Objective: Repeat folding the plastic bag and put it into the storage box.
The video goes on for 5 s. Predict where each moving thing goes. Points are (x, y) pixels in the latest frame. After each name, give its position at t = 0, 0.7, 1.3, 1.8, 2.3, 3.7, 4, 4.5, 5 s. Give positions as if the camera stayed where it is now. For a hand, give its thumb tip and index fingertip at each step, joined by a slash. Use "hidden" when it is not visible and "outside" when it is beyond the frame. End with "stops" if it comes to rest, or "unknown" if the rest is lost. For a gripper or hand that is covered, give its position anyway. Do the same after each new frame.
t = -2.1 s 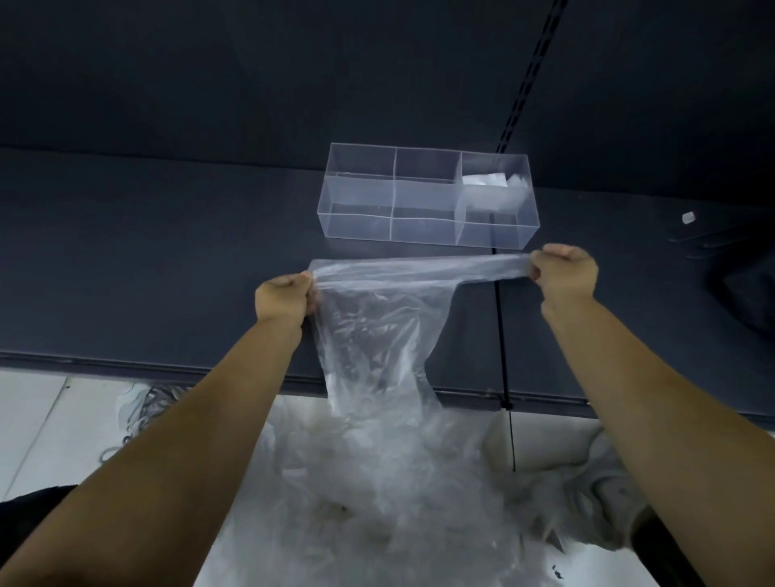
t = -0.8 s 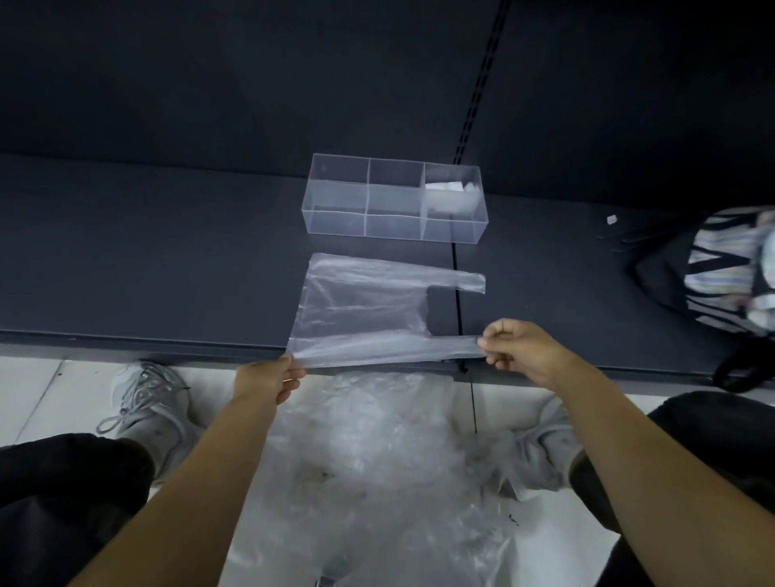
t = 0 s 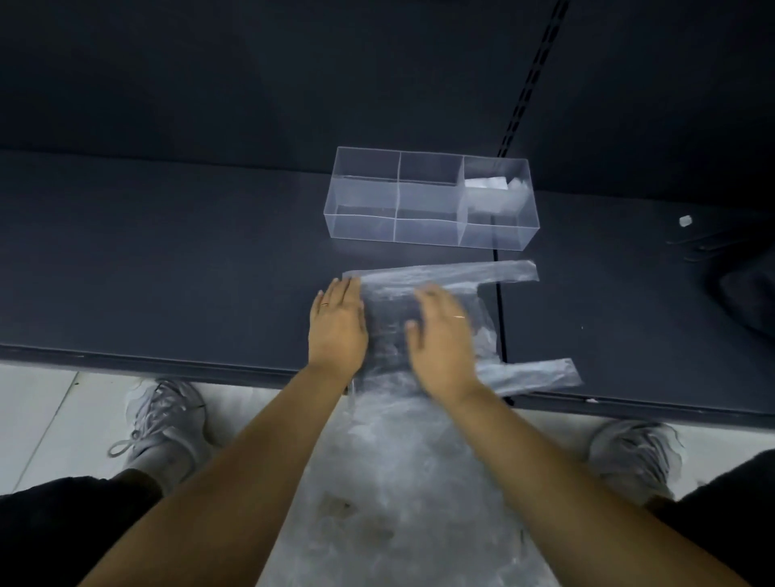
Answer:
translucent plastic bag: (406, 329) (421, 332) (422, 332) (419, 333) (394, 333) (401, 307) (402, 302) (391, 310) (390, 310)
left hand: (354, 299)/(351, 272) (376, 307)/(354, 274) (385, 367)/(367, 331) (355, 399)/(367, 382) (317, 348)/(315, 347) (368, 318)/(344, 279) (369, 317)/(342, 277) (349, 332)/(316, 289) (389, 356)/(376, 306)
right hand: (416, 320)/(420, 290) (470, 306)/(493, 276) (528, 350)/(552, 324) (411, 415)/(425, 363) (465, 356)/(464, 367) (502, 268)/(509, 286) (382, 297)/(378, 273) (436, 306)/(453, 270) (446, 348)/(447, 342)

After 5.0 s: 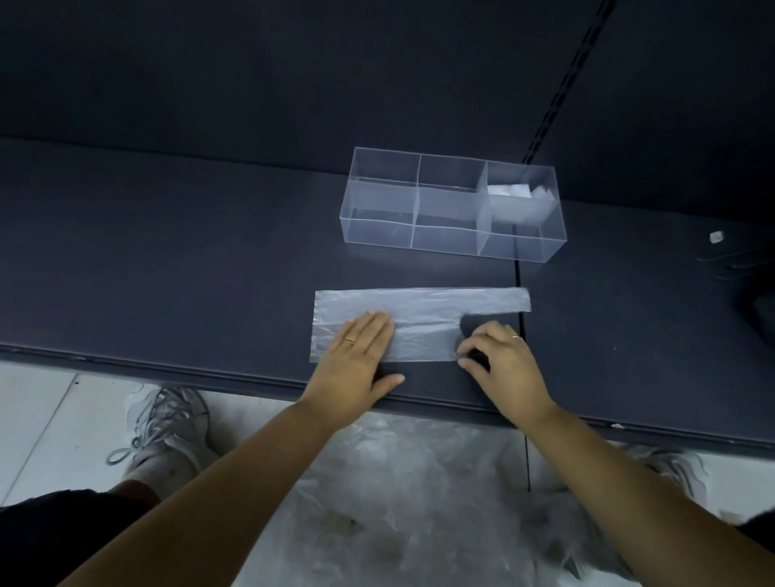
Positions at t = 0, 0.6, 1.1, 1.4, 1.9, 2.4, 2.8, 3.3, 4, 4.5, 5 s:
translucent plastic bag: (406, 322) (403, 322) (399, 322) (396, 322) (401, 319) (408, 318) (412, 318) (420, 331) (411, 336) (401, 349) (382, 334)
left hand: (404, 371)/(392, 317) (369, 380)/(385, 349) (321, 324)/(324, 331) (294, 306)/(301, 302) (387, 356)/(357, 310) (389, 356)/(360, 312) (389, 358)/(359, 311) (380, 360)/(360, 320) (447, 336)/(463, 336) (379, 312)/(393, 315) (418, 373)/(409, 333)
right hand: (464, 364)/(465, 358) (418, 389)/(416, 324) (453, 314)/(455, 328) (449, 305)/(447, 320) (434, 297)/(434, 281) (454, 318)/(460, 280) (499, 292)/(499, 283) (519, 335)/(518, 333) (473, 316)/(452, 324) (441, 365)/(444, 360) (425, 356)/(429, 350)

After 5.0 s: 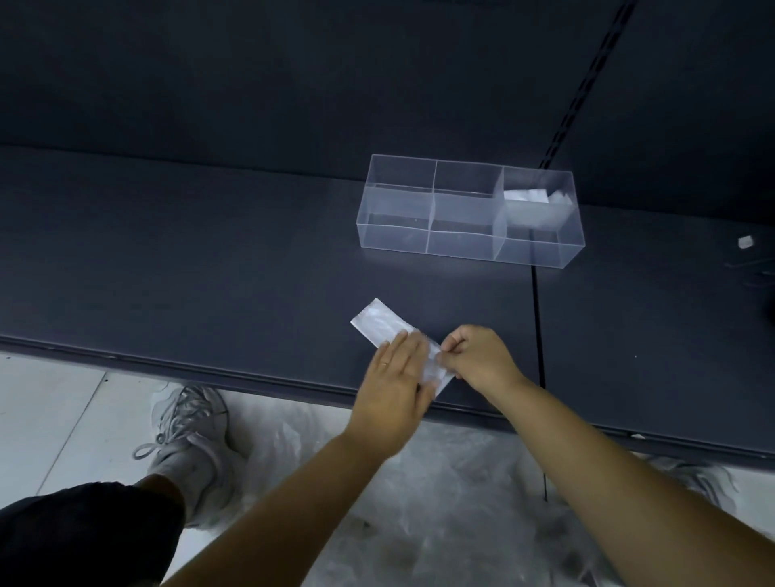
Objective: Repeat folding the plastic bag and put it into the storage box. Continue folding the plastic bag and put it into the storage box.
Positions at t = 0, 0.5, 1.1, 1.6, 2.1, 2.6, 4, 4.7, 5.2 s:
translucent plastic bag: (397, 338) (406, 341) (399, 328) (402, 330) (399, 333) (391, 332) (536, 201) stops
left hand: (432, 377)/(423, 338) (416, 374)/(420, 349) (382, 319)/(384, 343) (397, 335)/(393, 310) (407, 353)/(382, 302) (408, 360)/(362, 299) (478, 281)/(470, 229) (391, 371)/(370, 325) (376, 388)/(357, 341)
right hand: (439, 360)/(443, 355) (446, 339)/(447, 339) (413, 339)/(414, 334) (413, 339)/(416, 335) (420, 343)/(427, 337) (401, 339)/(407, 341) (550, 196)/(573, 187) (456, 371)/(468, 378) (439, 547)/(444, 563)

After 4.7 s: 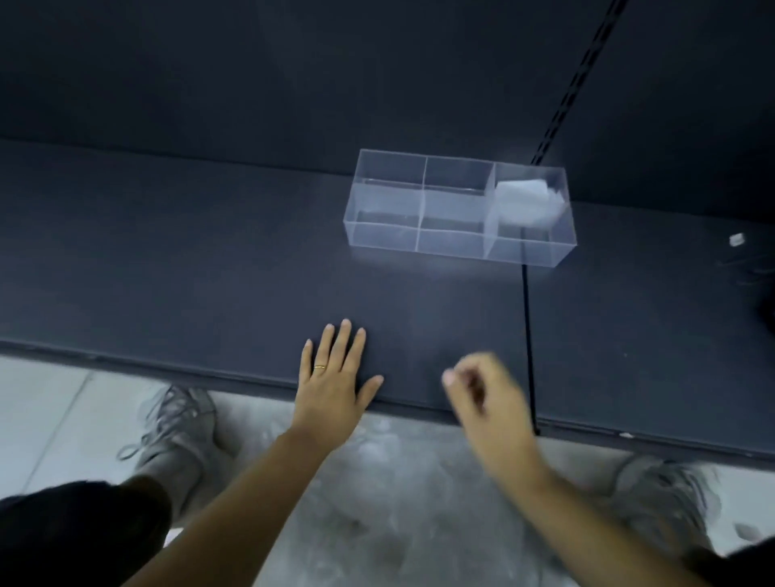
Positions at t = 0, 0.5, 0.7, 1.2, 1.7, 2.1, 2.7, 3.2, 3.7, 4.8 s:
translucent plastic bag: hidden hidden hidden (427, 481) (486, 393) (502, 402) (454, 564) (447, 568) (443, 538) (403, 375)
left hand: (378, 372)/(358, 325) (363, 389)/(344, 341) (364, 389)/(343, 342) (364, 387)/(344, 342) (499, 436)/(391, 336) (442, 434)/(424, 405) (419, 454)/(418, 425) (373, 466)/(364, 483) (388, 501)/(377, 492) (364, 285)/(366, 291)
right hand: (443, 373)/(455, 381) (427, 548)/(431, 564) (425, 518)/(440, 470) (465, 435)/(480, 456) (574, 347)/(539, 360) (625, 417)/(606, 432) (488, 491)/(514, 528) (657, 396)/(640, 421) (536, 430)/(544, 455) (515, 351)/(513, 345)

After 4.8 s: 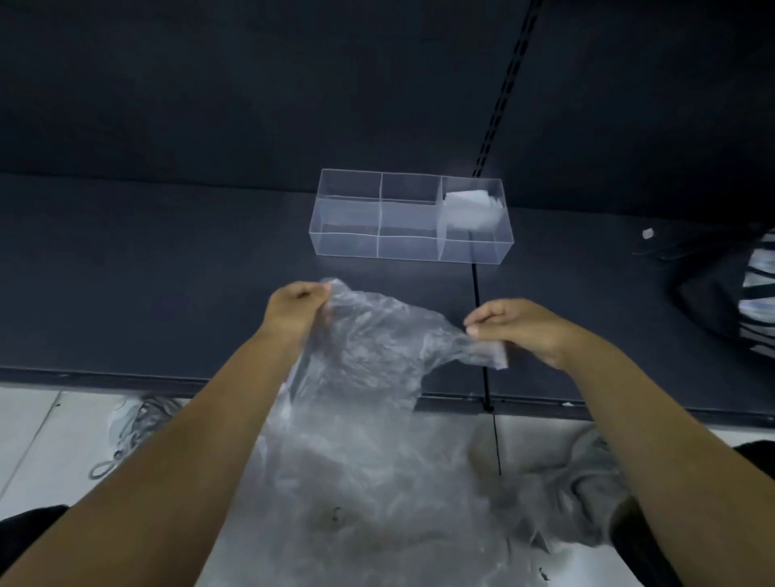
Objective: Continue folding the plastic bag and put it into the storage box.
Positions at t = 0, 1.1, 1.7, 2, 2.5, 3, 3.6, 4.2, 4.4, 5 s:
translucent plastic bag: (369, 363) (372, 379) (371, 371) (359, 369) (350, 356) (349, 375) (362, 351) (380, 339) (382, 338) (376, 337)
left hand: (330, 285)/(332, 291) (295, 326)/(294, 322) (294, 309)/(294, 310) (287, 301)/(286, 305) (277, 274)/(278, 288) (256, 380)/(266, 400) (280, 387)/(280, 398) (303, 381)/(311, 404) (263, 365)/(273, 388) (334, 342)/(320, 307)
right hand: (464, 333)/(463, 328) (490, 303)/(491, 300) (490, 271)/(481, 286) (468, 310)/(473, 306) (518, 255)/(514, 251) (435, 421)/(438, 456) (489, 398)/(493, 391) (529, 378)/(523, 381) (528, 371)/(540, 369) (372, 358)/(393, 320)

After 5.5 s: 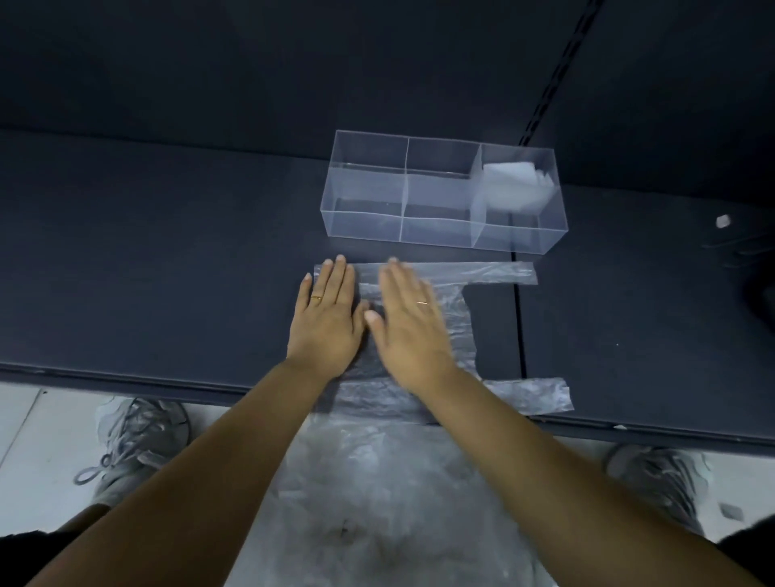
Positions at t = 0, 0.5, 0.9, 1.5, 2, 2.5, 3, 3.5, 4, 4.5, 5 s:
translucent plastic bag: (400, 339) (411, 337) (398, 339) (383, 341) (387, 314) (387, 311) (394, 308) (389, 312) (382, 311) (385, 317) (387, 309)
left hand: (359, 301)/(343, 261) (360, 307)/(342, 265) (332, 460)/(343, 398) (305, 378)/(305, 379) (293, 289)/(293, 296) (335, 306)/(329, 283) (348, 332)/(331, 288) (356, 335)/(331, 284) (391, 356)/(381, 313) (367, 367)/(378, 350) (304, 309)/(308, 314)
right hand: (370, 307)/(387, 264) (483, 297)/(515, 264) (380, 440)/(391, 379) (507, 384)/(502, 389) (516, 279)/(519, 286) (502, 273)/(508, 281) (339, 308)/(350, 272) (484, 297)/(513, 263) (444, 338)/(443, 345) (406, 364)/(398, 336) (441, 302)/(443, 314)

